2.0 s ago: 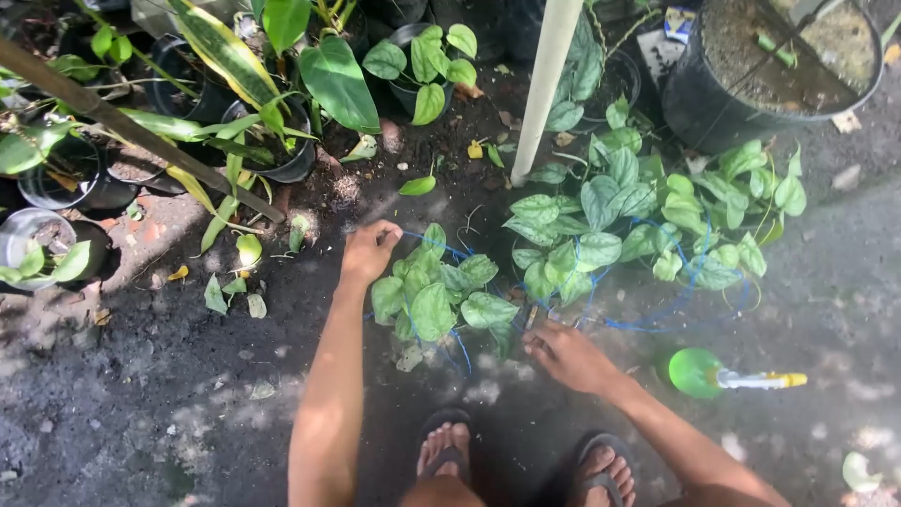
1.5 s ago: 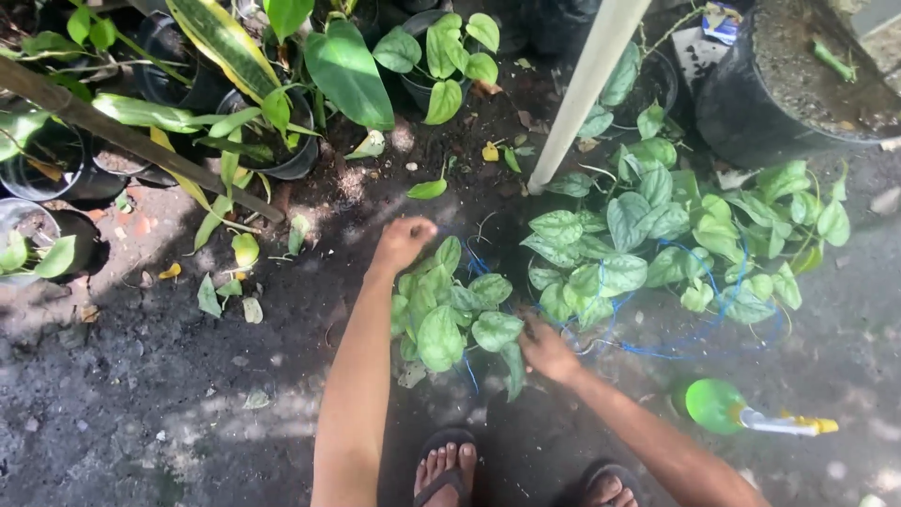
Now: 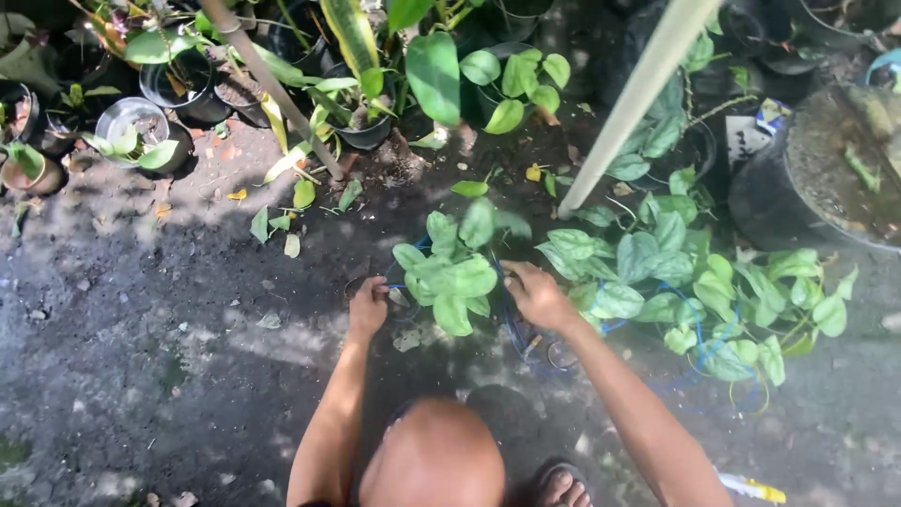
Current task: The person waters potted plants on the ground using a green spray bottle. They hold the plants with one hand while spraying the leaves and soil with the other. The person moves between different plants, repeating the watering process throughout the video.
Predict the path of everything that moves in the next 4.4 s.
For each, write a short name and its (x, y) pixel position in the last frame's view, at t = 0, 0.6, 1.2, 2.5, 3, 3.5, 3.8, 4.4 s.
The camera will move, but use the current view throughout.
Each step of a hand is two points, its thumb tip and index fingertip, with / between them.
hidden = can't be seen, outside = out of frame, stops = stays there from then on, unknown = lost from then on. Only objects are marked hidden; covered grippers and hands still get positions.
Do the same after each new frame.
green spray bottle with yellow nozzle: (725, 482) (725, 482) (725, 482) (725, 482) (725, 482) (725, 482) (725, 482) (668, 436)
left hand: (378, 292)/(383, 281) (388, 288)/(385, 271) (411, 292)/(415, 282) (430, 276)/(421, 278) (403, 264)/(400, 273) (413, 290)/(428, 295) (438, 312)/(425, 317) (424, 304)/(426, 298)
right hand: (509, 279)/(499, 265) (583, 370)/(559, 360) (544, 386)/(533, 400) unknown

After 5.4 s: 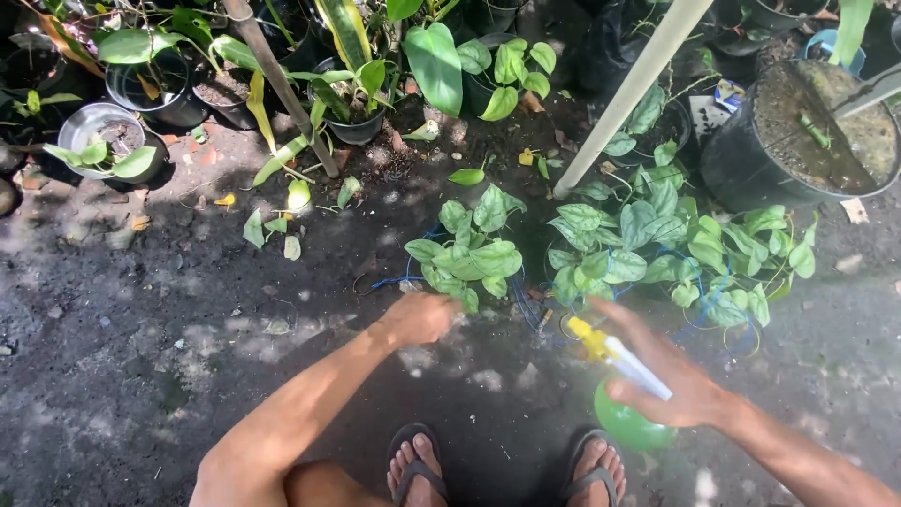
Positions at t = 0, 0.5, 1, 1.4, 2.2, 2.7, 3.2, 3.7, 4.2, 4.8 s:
green spray bottle with yellow nozzle: (631, 397) (556, 379) (553, 389) (553, 389) (553, 389) (553, 389) (557, 384) (538, 395) (534, 408) (562, 406)
left hand: (458, 302)/(459, 299) (479, 335)/(496, 327) (437, 296)/(429, 292) (447, 275)/(453, 266) (457, 262)/(460, 261) (437, 265)/(434, 265) (481, 311)/(517, 276) (467, 251)/(464, 253) (463, 254)/(463, 252) (425, 272)/(435, 244)
right hand: (609, 385)/(591, 300) (546, 402)/(546, 357) (564, 361)/(552, 335) (498, 291)/(502, 287) (491, 343)/(486, 334) (511, 347)/(518, 339) (560, 425)/(547, 342) (535, 420)/(525, 363) (532, 442)/(538, 395) (562, 456)/(541, 357)

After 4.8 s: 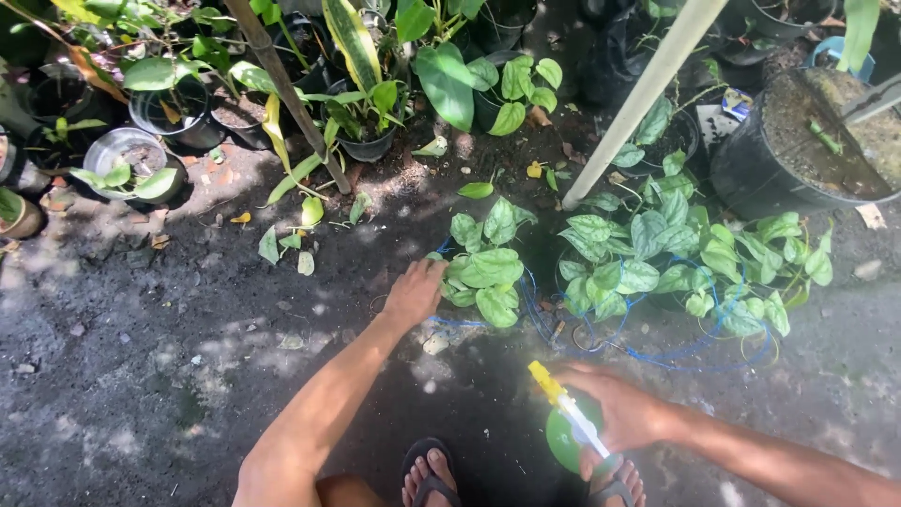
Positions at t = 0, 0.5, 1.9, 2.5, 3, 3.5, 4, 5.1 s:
green spray bottle with yellow nozzle: (574, 424) (603, 418) (579, 375) (557, 379) stops
left hand: (433, 290)/(443, 262) (426, 287)/(426, 263) (427, 270)/(435, 264) (464, 286)/(466, 270) (456, 267)/(453, 271) (441, 264)/(452, 254) (480, 272)/(481, 255) (450, 237)/(456, 223)
right hand: (577, 476)/(552, 374) (602, 436)/(570, 375) (559, 375)/(562, 351) (558, 335)/(554, 320) (506, 266)/(509, 270) (529, 260)/(523, 248) (522, 255)/(533, 232) (528, 255)/(520, 256)

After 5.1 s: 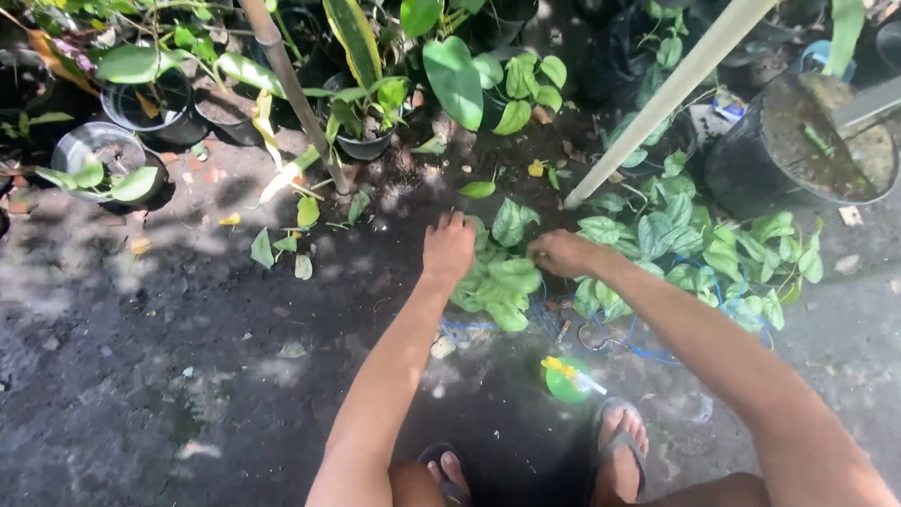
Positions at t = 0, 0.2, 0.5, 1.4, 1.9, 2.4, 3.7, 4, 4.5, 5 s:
left hand: (467, 243)/(472, 228) (472, 240)/(480, 226) (493, 231)/(499, 222) (469, 245)/(475, 241) (474, 235)/(485, 230) (468, 258)/(481, 254) (467, 248)/(490, 240) (463, 247)/(484, 234) (471, 239)/(489, 223) (474, 223)/(484, 229)
right hand: (547, 261)/(538, 262) (550, 272)/(539, 267) (531, 255)/(527, 248) (508, 232)/(500, 234) (504, 233)/(504, 230) (527, 241)/(516, 239) (507, 248)/(500, 244) (493, 235)/(489, 232) (494, 233)/(499, 234) (503, 235)/(500, 230)

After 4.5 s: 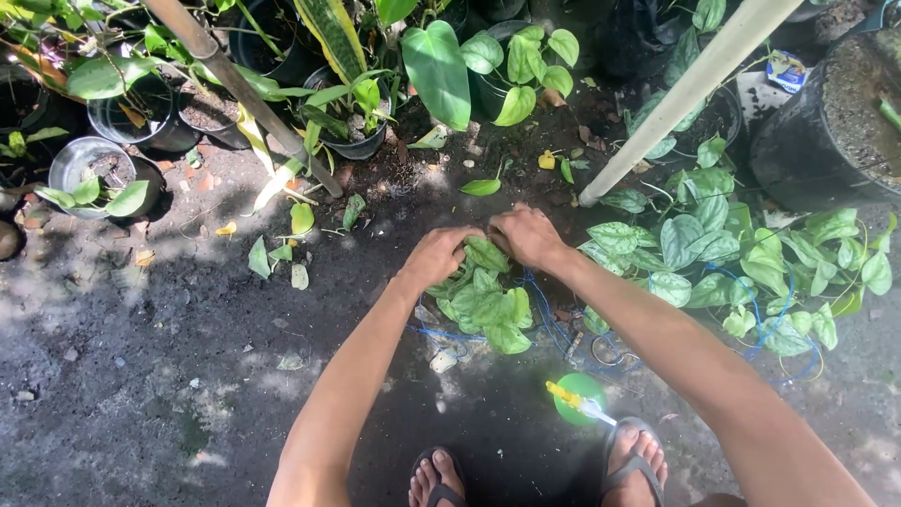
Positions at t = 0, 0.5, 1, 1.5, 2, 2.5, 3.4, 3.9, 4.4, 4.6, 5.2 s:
left hand: (461, 253)/(483, 234) (469, 230)/(481, 235) (478, 235)/(474, 233) (473, 239)/(465, 241) (477, 239)/(460, 246) (473, 242)/(463, 244) (470, 243)/(463, 239) (471, 245)/(466, 245) (450, 241)/(454, 225) (451, 245)/(451, 238) (450, 241)/(447, 225)

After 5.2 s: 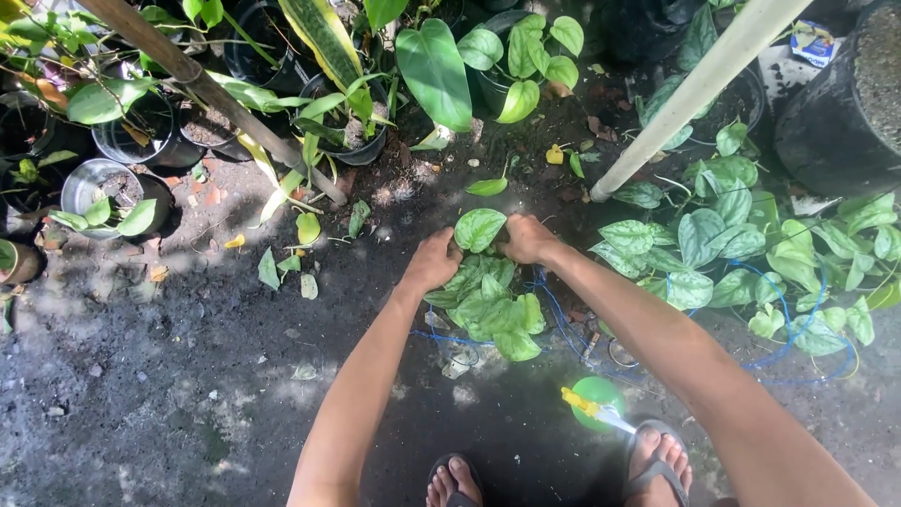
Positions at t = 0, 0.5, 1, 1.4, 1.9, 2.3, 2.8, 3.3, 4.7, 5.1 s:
left hand: (456, 250)/(453, 232) (460, 245)/(458, 224) (472, 237)/(465, 217) (476, 241)/(461, 221) (470, 236)/(460, 210) (449, 242)/(447, 238) (465, 267)/(471, 248) (458, 264)/(469, 251) (497, 268)/(505, 263) (503, 270)/(512, 264)
right hand: (497, 250)/(509, 242) (494, 246)/(502, 233) (495, 250)/(508, 238) (497, 251)/(507, 240) (499, 242)/(505, 223) (519, 233)/(527, 230) (530, 297)/(527, 288) (548, 291)/(542, 290) (537, 276)/(532, 269) (532, 269)/(532, 266)

